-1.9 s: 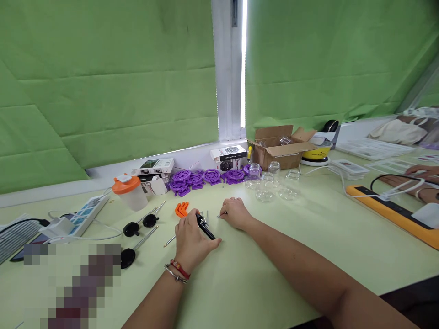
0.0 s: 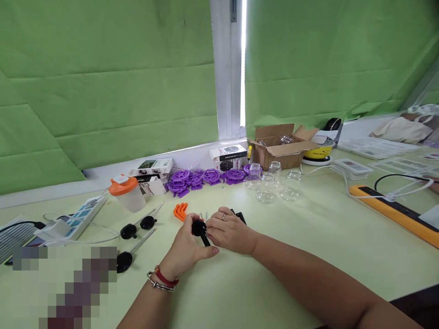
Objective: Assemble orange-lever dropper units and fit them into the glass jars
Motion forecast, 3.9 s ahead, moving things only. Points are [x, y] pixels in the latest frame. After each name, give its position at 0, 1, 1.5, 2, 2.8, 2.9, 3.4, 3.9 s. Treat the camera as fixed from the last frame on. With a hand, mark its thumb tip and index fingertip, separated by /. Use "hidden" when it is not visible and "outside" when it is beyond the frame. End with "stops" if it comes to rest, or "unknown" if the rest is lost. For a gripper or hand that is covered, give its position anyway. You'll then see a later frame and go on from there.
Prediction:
right hand: [210, 231]/[212, 235] [209, 235]/[205, 235] [211, 236]/[207, 236] [210, 235]/[210, 236] [210, 244]/[209, 235] stops

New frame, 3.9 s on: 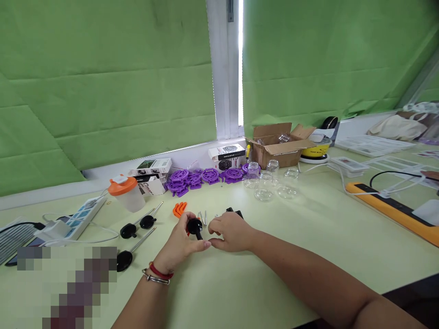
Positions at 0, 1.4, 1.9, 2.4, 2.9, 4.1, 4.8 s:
black dropper unit with orange lever: [195, 228] [196, 230] [195, 228] [201, 231] [201, 230] [195, 214] [213, 193]
left hand: [210, 242]/[198, 221] [211, 243]/[200, 222] [209, 242]/[196, 219] [215, 244]/[199, 217] [214, 243]/[198, 213] [186, 212]/[189, 212] [187, 212]/[181, 209]
right hand: [210, 243]/[207, 233] [211, 244]/[204, 232] [207, 233]/[210, 239] [204, 230]/[209, 232] [203, 232]/[208, 233] [214, 219]/[215, 224] [227, 197]/[227, 199]

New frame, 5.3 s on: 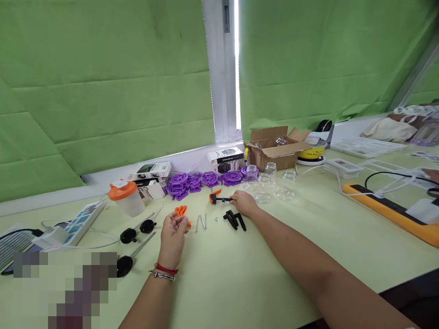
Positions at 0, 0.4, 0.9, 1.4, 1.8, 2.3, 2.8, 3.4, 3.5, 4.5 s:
round black cap with metal tube: [125, 265] [125, 265] [119, 268] [133, 260] [159, 252] [159, 259] [182, 234] [189, 231] [190, 231] [207, 235]
orange angled lever: [182, 211] [182, 211] [182, 211] [182, 214] [182, 214] [185, 209] [216, 208] [221, 212] [221, 213] [216, 229]
left hand: [187, 216]/[179, 213] [180, 219]/[172, 216] [151, 237]/[149, 234] [154, 245]/[158, 244] [175, 241]/[180, 242] [171, 240]/[156, 254] [192, 237]/[183, 238] [201, 230]/[192, 230] [201, 231]/[193, 230] [216, 239]/[210, 223]
right hand: [231, 201]/[230, 202] [232, 202]/[231, 202] [232, 200]/[230, 197] [194, 223]/[190, 223] [190, 226]/[188, 226] [195, 214]/[191, 211] [222, 215]/[219, 208] [227, 223]/[222, 215] [227, 223]/[222, 215] [221, 229]/[216, 228]

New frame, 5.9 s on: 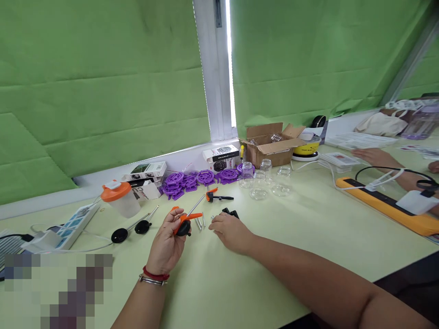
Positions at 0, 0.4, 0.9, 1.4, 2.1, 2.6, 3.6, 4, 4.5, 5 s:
round black cap with metal tube: [183, 228] [181, 226] [181, 226] [179, 227] [198, 241] [203, 245] stops
orange angled lever: [189, 218] [187, 216] [186, 217] [184, 217] [203, 233] [208, 237] [214, 237] [215, 236] [214, 237] [202, 238]
thin metal pin: [203, 221] [200, 220] hidden hidden [194, 227] [196, 233] [204, 229] [204, 228] [201, 230] [203, 233]
left hand: [182, 219]/[183, 211] [180, 219]/[182, 214] [178, 215]/[182, 214] [162, 212]/[181, 213] [181, 218]/[206, 227] [188, 221]/[206, 235] [201, 228]/[218, 231] [200, 229]/[217, 230] [211, 250]/[217, 236] [210, 239]/[215, 229]
right hand: [217, 230]/[210, 231] [206, 231]/[207, 233] [205, 234]/[206, 235] [203, 232]/[204, 233] [198, 219]/[196, 217] [200, 225]/[197, 223] [205, 221]/[205, 218] [203, 220]/[205, 216] [203, 225]/[204, 223] [205, 234]/[197, 241]

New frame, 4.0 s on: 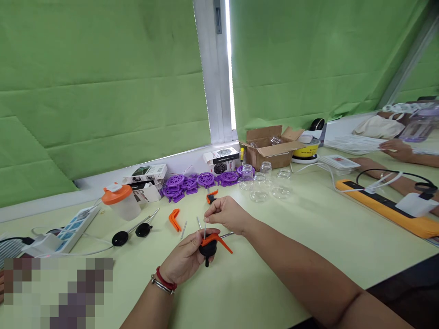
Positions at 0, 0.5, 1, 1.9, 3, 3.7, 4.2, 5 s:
round black cap with metal tube: [209, 248] [208, 249] [207, 249] [202, 231] [191, 229] stops
orange angled lever: [217, 239] [216, 240] [204, 240] [209, 220] [193, 216] [194, 216] stops
thin metal pin: [205, 230] [203, 232] [205, 236] [208, 242] [202, 236] stops
black plastic handle: [238, 220] [238, 220] [238, 220] [238, 220] [238, 219] [220, 230] stops
left hand: [201, 232]/[218, 233] [212, 253]/[218, 238] [211, 242]/[217, 231] [195, 221]/[203, 216] [198, 222]/[196, 229] stops
right hand: [205, 223]/[207, 219] [204, 228]/[205, 226] [207, 237]/[199, 244] [208, 241]/[214, 250] [237, 220]/[240, 216] [223, 233]/[221, 234] [221, 235]/[216, 236] [221, 233]/[215, 235]

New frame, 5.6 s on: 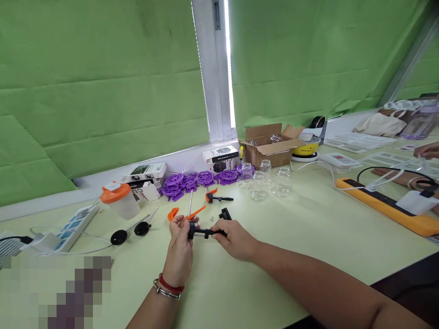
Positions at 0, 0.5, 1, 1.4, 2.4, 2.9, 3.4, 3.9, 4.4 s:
round black cap with metal tube: [191, 230] [190, 227] [189, 225] [192, 220] [203, 223] [205, 225] stops
orange angled lever: [195, 213] [191, 216] [186, 220] [190, 214] hidden hidden hidden hidden hidden
thin metal pin: [199, 236] [198, 229] [198, 223] [199, 224] hidden hidden hidden hidden hidden
black plastic handle: [215, 233] [208, 235] [210, 246] [213, 241] [214, 243] [217, 243] [214, 242] [217, 244] [215, 242]
right hand: [216, 235]/[211, 236] [208, 239]/[209, 236] [206, 240]/[206, 244] [208, 237]/[210, 241] [208, 236]/[209, 244] [209, 234]/[209, 242] [206, 234]/[207, 242] stops

